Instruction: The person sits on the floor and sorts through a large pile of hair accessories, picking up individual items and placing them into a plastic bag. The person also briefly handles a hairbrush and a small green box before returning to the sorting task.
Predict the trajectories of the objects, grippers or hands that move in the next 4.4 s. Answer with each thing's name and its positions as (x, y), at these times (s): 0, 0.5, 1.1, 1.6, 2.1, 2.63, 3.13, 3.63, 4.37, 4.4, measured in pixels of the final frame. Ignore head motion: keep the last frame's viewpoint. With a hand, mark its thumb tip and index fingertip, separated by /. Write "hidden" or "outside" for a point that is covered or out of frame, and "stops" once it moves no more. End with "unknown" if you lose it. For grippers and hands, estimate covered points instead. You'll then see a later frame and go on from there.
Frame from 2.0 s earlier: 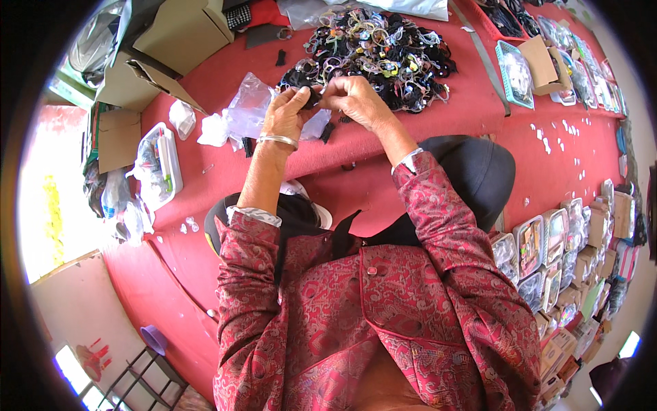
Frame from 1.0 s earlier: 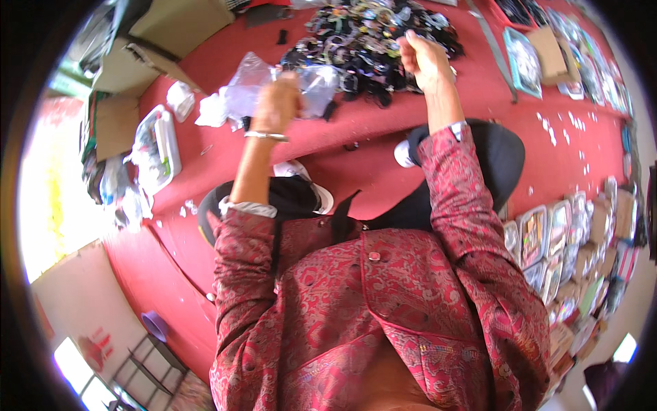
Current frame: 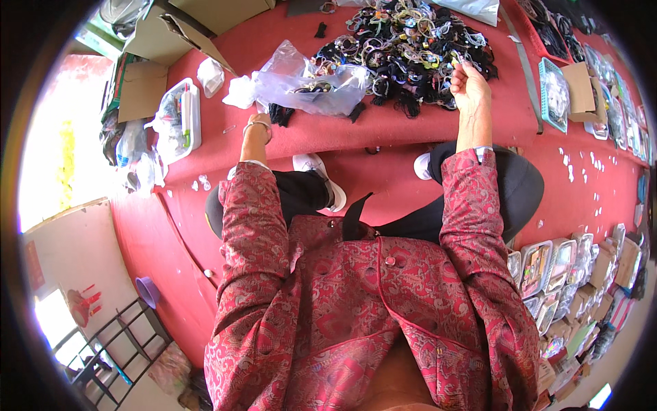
translucent plastic bag: (313, 90) (335, 84) (283, 98) (314, 87) (286, 71) stops
black hair tie bundle: hidden hidden hidden hidden hidden (387, 74) (355, 53) (358, 54) (357, 63) (358, 62)
left hand: (265, 131)/(265, 127) (266, 70)/(243, 68) (214, 89)/(213, 90) (266, 68)/(266, 67) (269, 40)/(249, 26) (349, 69)/(348, 61) (355, 54)/(365, 55) (367, 55)/(374, 55) (348, 56)/(355, 59) (350, 55)/(357, 58)
right hand: (464, 61)/(455, 65) (405, 61)/(414, 66) (303, 150)/(307, 153) (421, 91)/(429, 95) (407, 92)/(404, 94) (395, 73)/(395, 76) (389, 50)/(384, 51) (377, 51)/(375, 51) (409, 90)/(416, 96) (405, 97)/(414, 100)

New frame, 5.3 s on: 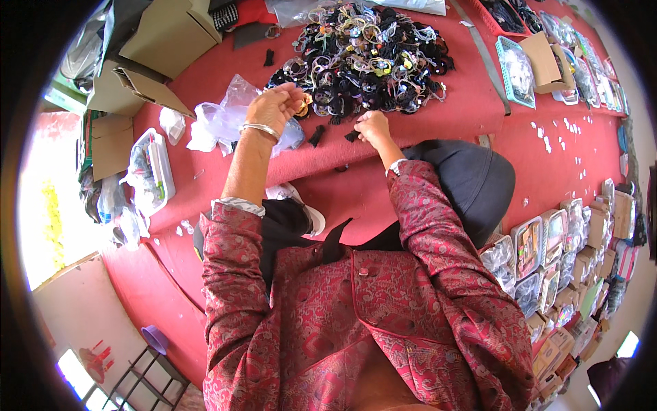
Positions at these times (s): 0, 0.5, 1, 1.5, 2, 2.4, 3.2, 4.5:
translucent plastic bag: (226, 123) (226, 123) (226, 123) (226, 123) (226, 123) (226, 123) (226, 123) (254, 122)
black hair tie bundle: (316, 102) (321, 109) (320, 105) (300, 124) (201, 154) (234, 148) stops
left hand: (283, 90)/(291, 86) (317, 105)/(322, 108) (313, 100)/(321, 102) (311, 137)/(313, 140) (203, 161)/(198, 167) (238, 152)/(228, 155) (230, 155)/(227, 152) (225, 145)/(188, 132)
right hand: (356, 126)/(358, 124) (333, 100)/(335, 95) (327, 90)/(331, 91) (307, 109)/(312, 115) (317, 101)/(318, 107) (331, 101)/(331, 107) (341, 98)/(340, 103) (277, 147)/(293, 113)

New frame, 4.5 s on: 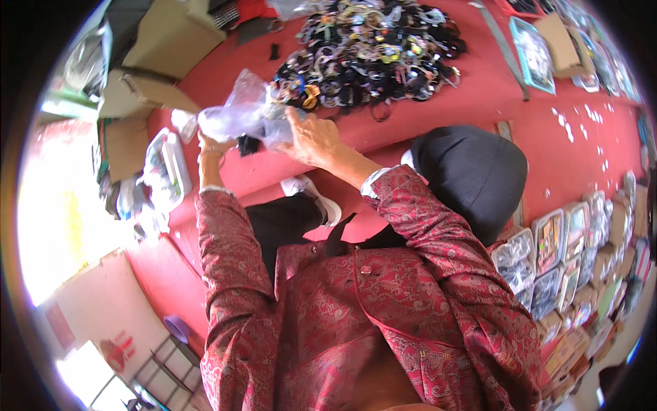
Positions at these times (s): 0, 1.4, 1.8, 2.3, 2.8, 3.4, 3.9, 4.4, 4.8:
translucent plastic bag: (251, 123) (241, 138) (244, 134) (252, 139) stops
left hand: (235, 142)/(198, 132) (206, 102)/(210, 105) (215, 105)/(218, 103) (226, 96)/(228, 97) (221, 101)/(209, 89) (355, 225)/(351, 219) (354, 197)/(354, 195) (349, 194)/(348, 191) (352, 192)/(351, 190)
right hand: (281, 144)/(295, 108) (293, 145)/(297, 143) (289, 157)/(286, 157) (285, 161)/(280, 157) (288, 134)/(276, 118) (341, 101)/(345, 103) (334, 127)/(325, 120) (330, 78)/(328, 70) (357, 93)/(356, 92)

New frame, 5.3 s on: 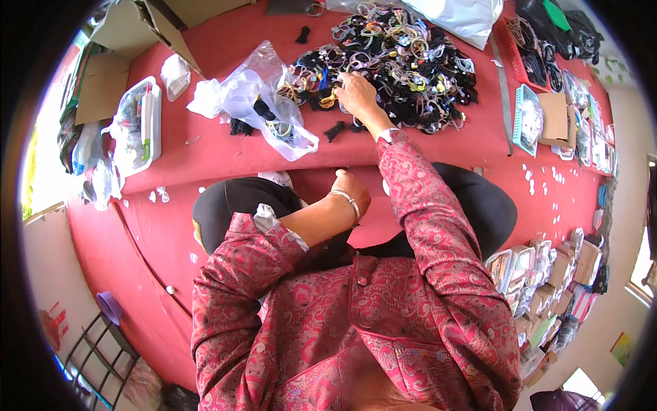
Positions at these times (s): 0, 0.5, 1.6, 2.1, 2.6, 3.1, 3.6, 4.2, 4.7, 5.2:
yellow bow hair tie: (328, 100) (345, 80) (340, 107) stops
bunch of pastel flower hair ties: hidden hidden (402, 62) (397, 37) (387, 72) (421, 49) (389, 65) (394, 80) (404, 70) (399, 66)
left hand: (356, 205)/(353, 202) (358, 201)/(354, 198) (352, 199)/(349, 196) (354, 206)/(350, 198) (355, 197)/(351, 195) (371, 75)/(378, 73) (347, 51)/(383, 59) (348, 47)/(391, 49) (365, 57)/(385, 54) (354, 55)/(382, 52)
right hand: (339, 87)/(344, 80) (359, 79)/(360, 87) (411, 53)/(411, 54) (404, 52)/(409, 31) (398, 67)/(384, 64) (439, 41)/(428, 32) (408, 41)/(394, 37) (400, 58)/(395, 58) (428, 37)/(413, 33) (416, 39)/(406, 41)

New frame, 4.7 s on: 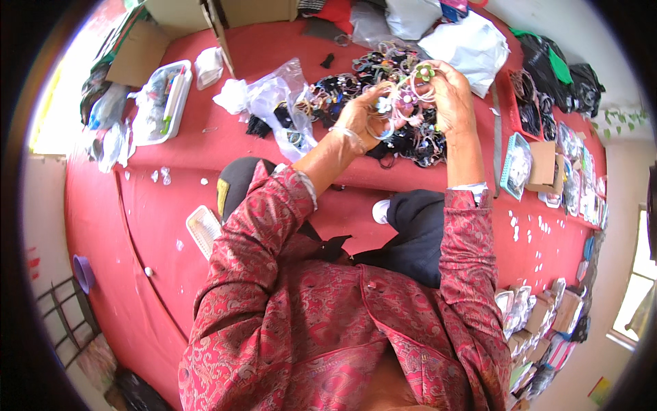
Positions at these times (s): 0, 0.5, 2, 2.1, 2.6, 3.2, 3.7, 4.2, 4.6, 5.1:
bunch of pastel flower hair ties: (406, 100) (402, 96) (405, 94) (404, 99) (384, 117) (392, 96) (372, 116) (390, 89) (351, 99) (285, 110)
left hand: (377, 85)/(393, 86) (368, 82)/(391, 83) (377, 90)/(390, 93) (376, 90)/(391, 93) (361, 90)/(393, 99) (351, 89)/(377, 94) (342, 76)/(369, 80) (323, 76)/(315, 70) (257, 87)/(253, 87) (255, 79)/(258, 78)
right hand: (427, 74)/(417, 70) (418, 74)/(410, 75) (431, 81)/(423, 78) (424, 82)/(417, 77) (399, 99)/(402, 99) (412, 92)/(401, 90) (377, 114)/(379, 111) (393, 82)/(386, 78) (357, 87)/(349, 91) (287, 105)/(283, 107)

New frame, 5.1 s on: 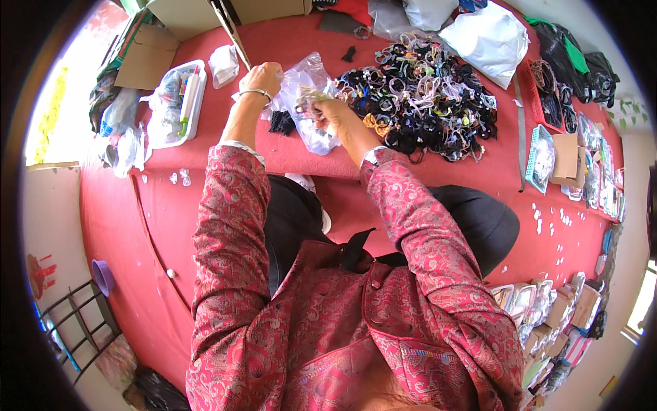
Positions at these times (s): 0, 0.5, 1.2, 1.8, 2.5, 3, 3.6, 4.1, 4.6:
bunch of pastel flower hair ties: (312, 105) (319, 90) (317, 106) (309, 109) stops
pink hair ties: hidden hidden hidden hidden hidden (415, 89) (400, 90) (391, 85) (391, 85)
left hand: (279, 74)/(282, 72) (287, 77)/(279, 76) (284, 81)/(277, 81) (267, 75)/(272, 74) (388, 188)/(386, 185) (383, 189)/(381, 185) (384, 187)/(381, 183) stops
right hand: (314, 100)/(310, 102) (318, 87)/(315, 86) (323, 106)/(324, 104) (309, 147)/(315, 148) (390, 97)/(398, 97) (416, 85)/(413, 90) (403, 88)/(405, 90) (391, 77)/(386, 76) (397, 80)/(392, 77)

